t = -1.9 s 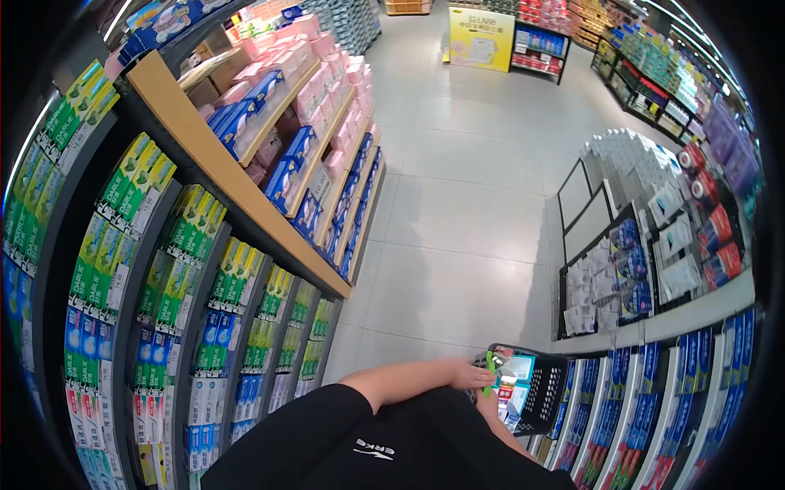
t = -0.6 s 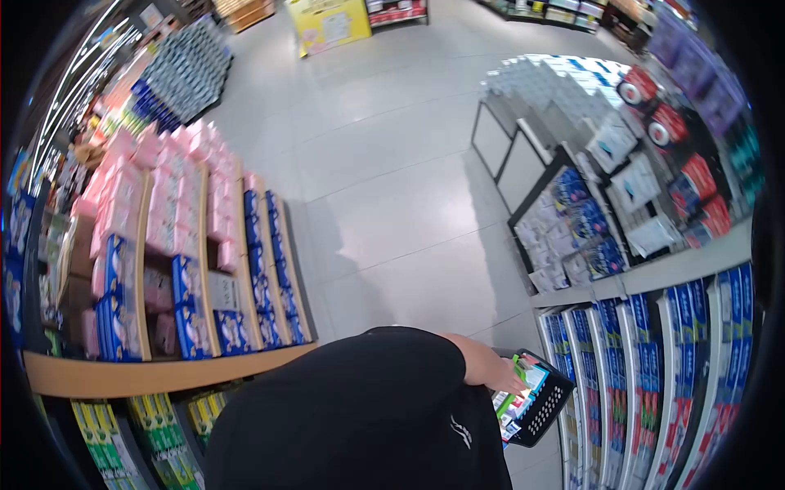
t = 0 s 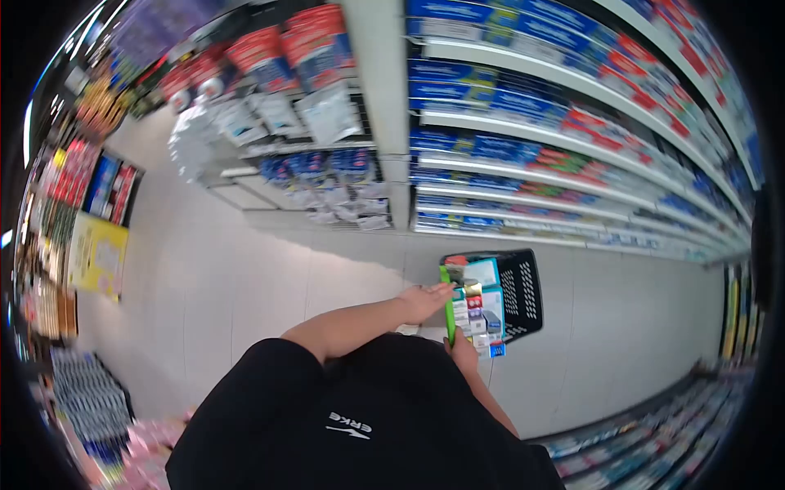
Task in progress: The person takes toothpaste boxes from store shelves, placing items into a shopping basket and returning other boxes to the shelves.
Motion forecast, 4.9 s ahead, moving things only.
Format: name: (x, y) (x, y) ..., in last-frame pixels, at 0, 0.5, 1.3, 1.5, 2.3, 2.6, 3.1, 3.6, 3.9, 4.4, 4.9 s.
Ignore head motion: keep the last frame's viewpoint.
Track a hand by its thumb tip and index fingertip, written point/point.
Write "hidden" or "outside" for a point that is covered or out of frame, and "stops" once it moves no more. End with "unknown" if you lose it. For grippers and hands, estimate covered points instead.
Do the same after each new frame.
black shopping basket cart with green handle: (493, 298) (507, 297) (537, 296) (545, 294) (558, 294) stops
blue Yunnan Baiyao toothpaste box: (492, 321) (492, 321) (492, 321) (492, 321) (492, 321) (492, 321) (492, 321) (492, 321) (492, 321) (548, 315) (526, 292)
left hand: (428, 309)/(452, 293) (456, 289)/(476, 280) (505, 277)/(521, 281) (513, 273)/(533, 273) (544, 114)/(543, 79) (543, 115)/(542, 80) (594, 135)/(582, 104) (583, 126)/(573, 101) (601, 130)/(599, 107) (421, 271)/(417, 263) unknown
right hand: (444, 340)/(455, 331) (459, 327)/(472, 322) (511, 324)/(511, 328) (521, 326)/(522, 328) (543, 325)/(540, 325) (550, 327)/(549, 323) (550, 316)/(552, 311) (547, 314)/(549, 311) (566, 298)/(562, 303) (579, 301)/(586, 302) (558, 279)/(559, 285)

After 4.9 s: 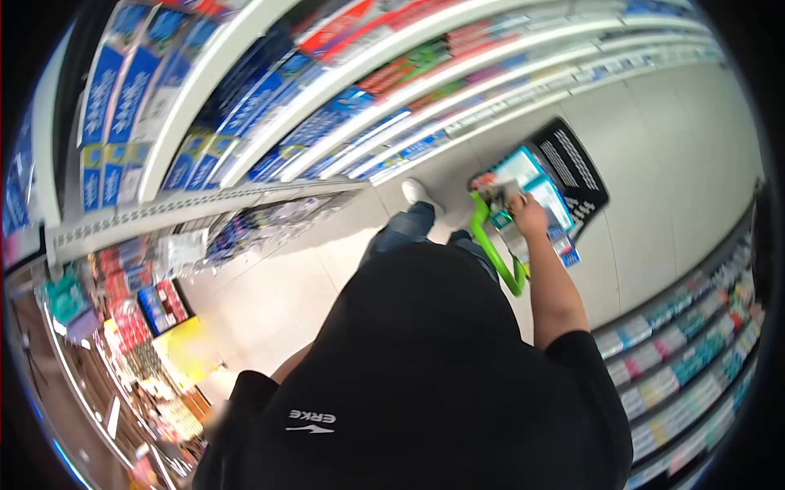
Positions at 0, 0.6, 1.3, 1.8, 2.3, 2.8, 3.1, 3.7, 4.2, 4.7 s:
blue Yunnan Baiyao toothpaste box: (512, 196) (549, 222) (524, 170) (467, 158) (447, 132) (412, 95) (304, 79) (293, 64) (278, 77) (277, 77)
right hand: (513, 197)/(525, 197) (547, 235)/(560, 229) (596, 210)/(581, 206) (546, 172)/(501, 186) (369, 179)/(372, 150) (307, 152)/(312, 109) (242, 139)/(196, 126) (229, 120)/(203, 109) (239, 114)/(219, 93) (241, 115)/(229, 75)

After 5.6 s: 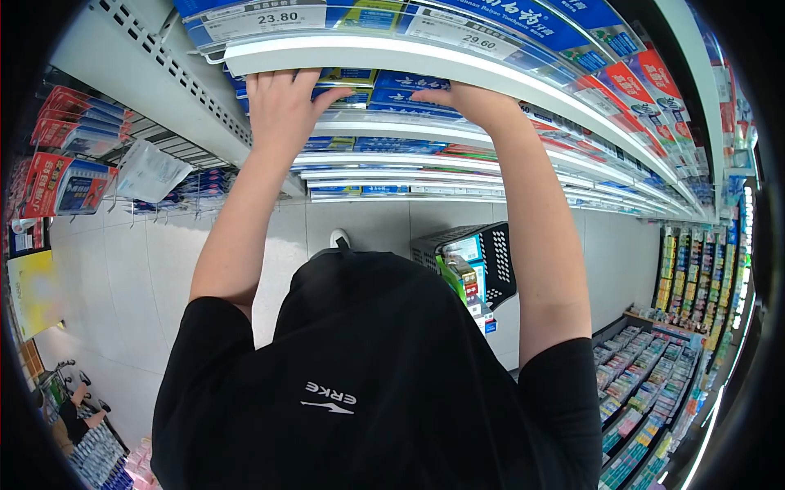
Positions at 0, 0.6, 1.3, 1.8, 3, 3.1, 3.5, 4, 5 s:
black shopping basket cart with green handle: (472, 267) (472, 267) (472, 267) (480, 272) (497, 278) (497, 280) (508, 279) (523, 270) (535, 268)
blue Yunnan Baiyao toothpaste box: (415, 82) (414, 81) (437, 83) stops
white and red Colgate toothpaste box: hidden hidden hidden hidden (476, 301) (476, 301) (476, 301) (494, 306) (503, 300)
left hand: (346, 90)/(324, 52) (346, 91)/(324, 53) (349, 92)/(324, 47) (380, 107)/(370, 57) (464, 296)/(465, 279) (464, 293)/(464, 281) (476, 284)/(471, 280) (495, 274)/(489, 270) (508, 264)/(494, 258)
right hand: (412, 102)/(433, 53) (412, 104)/(432, 54) (452, 224)/(465, 200) (456, 316)/(465, 323) (467, 308)/(466, 319) (466, 309)/(462, 319) (495, 308)/(485, 313) (509, 306)/(513, 306) (519, 302)/(520, 300)

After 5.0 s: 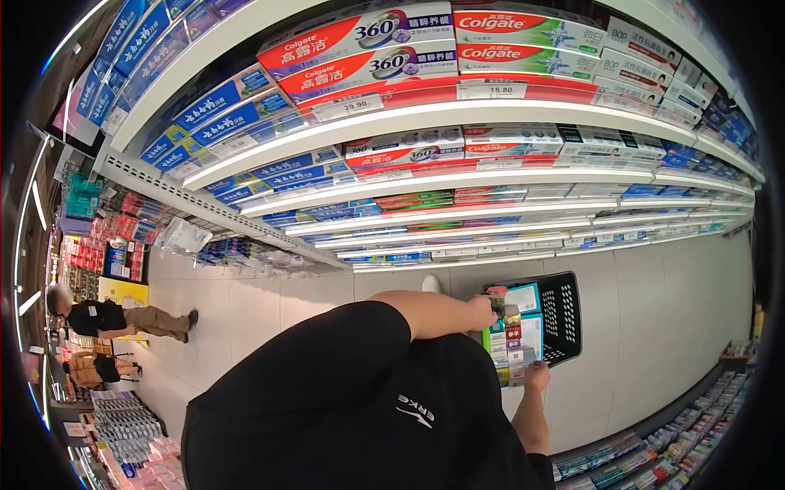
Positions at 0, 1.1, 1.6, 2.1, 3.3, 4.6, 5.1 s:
white and red Colgate toothpaste box: (521, 364) (479, 309) (467, 313) (465, 307) (477, 296) (528, 133) (524, 132)
left hand: (493, 318)/(479, 312) (433, 251)/(482, 276) (409, 254)/(464, 269) (418, 299)/(472, 280) (480, 324)/(489, 294) (520, 139)/(524, 112) (507, 151)/(512, 105)
right hand: (530, 365)/(535, 363) (535, 327)/(529, 303) (511, 367)/(523, 325) (498, 363)/(520, 334) (474, 370)/(508, 326) (476, 362)/(486, 363) (476, 363)/(485, 364)

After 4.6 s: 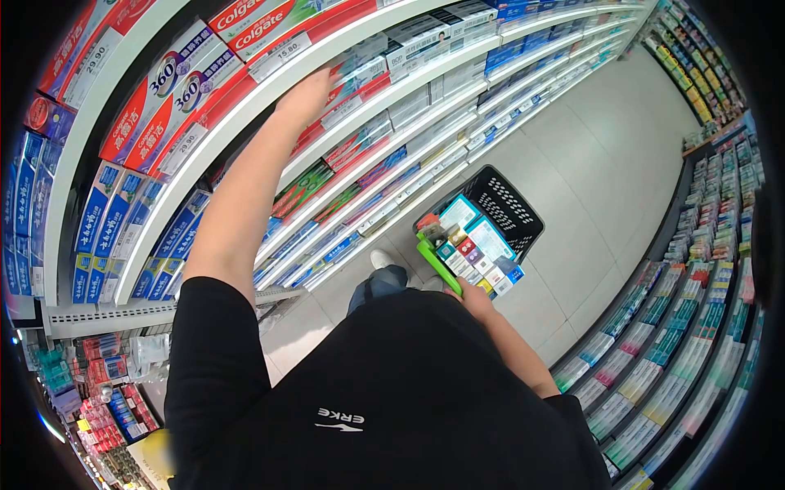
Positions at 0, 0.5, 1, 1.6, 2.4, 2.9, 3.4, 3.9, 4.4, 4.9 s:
black shopping basket cart with green handle: (482, 230) (483, 230) (482, 229) (483, 229) (482, 228) (482, 228) (482, 228) (479, 225) (482, 222) (503, 217)
left hand: (339, 79)/(331, 57) (335, 96)/(318, 58) (332, 95)/(316, 60) (328, 97)/(303, 67) (330, 96)/(305, 66) (329, 97)/(305, 65) (318, 110)/(296, 75) (370, 182)/(366, 145) (429, 261)/(432, 243) (452, 236)/(438, 241)
right hand: (446, 291)/(457, 287) (446, 291)/(456, 288) (446, 292)/(456, 288) (448, 293)/(455, 288) (447, 292)/(457, 289) (447, 292)/(457, 289) (447, 292)/(456, 289) (460, 290)/(462, 280) (465, 292)/(469, 290) (468, 279)/(481, 276)

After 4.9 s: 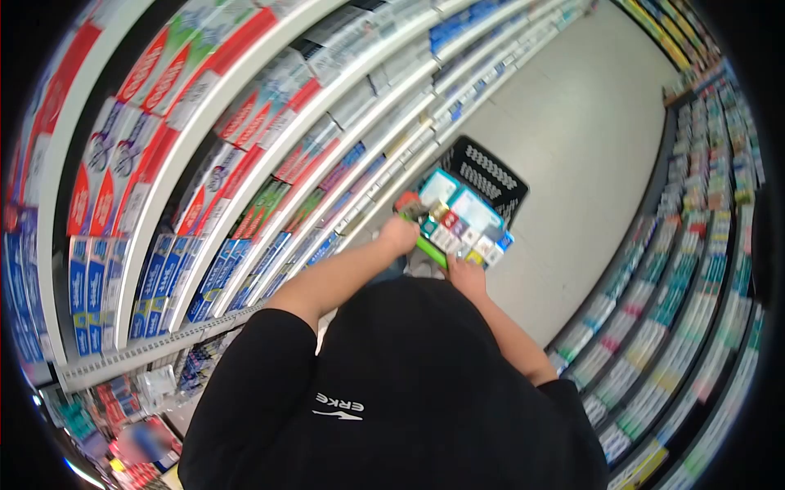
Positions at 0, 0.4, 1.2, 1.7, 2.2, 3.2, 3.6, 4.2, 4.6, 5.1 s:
black shopping basket cart with green handle: (466, 201) (481, 181) (506, 137) (523, 124) (536, 116) (567, 98) (575, 86) (588, 69) (592, 63) (599, 58)
left hand: (417, 228)/(404, 235) (429, 204)/(421, 211) (463, 169)/(459, 172) (484, 147)/(479, 150) (493, 125)/(492, 120) (523, 93)/(523, 86) (541, 90)/(540, 82) (568, 78)/(565, 74) (577, 72)/(574, 70) outside
right hand: (440, 269)/(452, 265) (456, 242)/(468, 240) (495, 197)/(500, 202) (519, 178)/(524, 179) (537, 163)/(539, 165) (561, 128)/(565, 131) (577, 120)/(579, 123) (602, 105)/(601, 106) (609, 100)/(608, 100) (613, 93)/(612, 96)

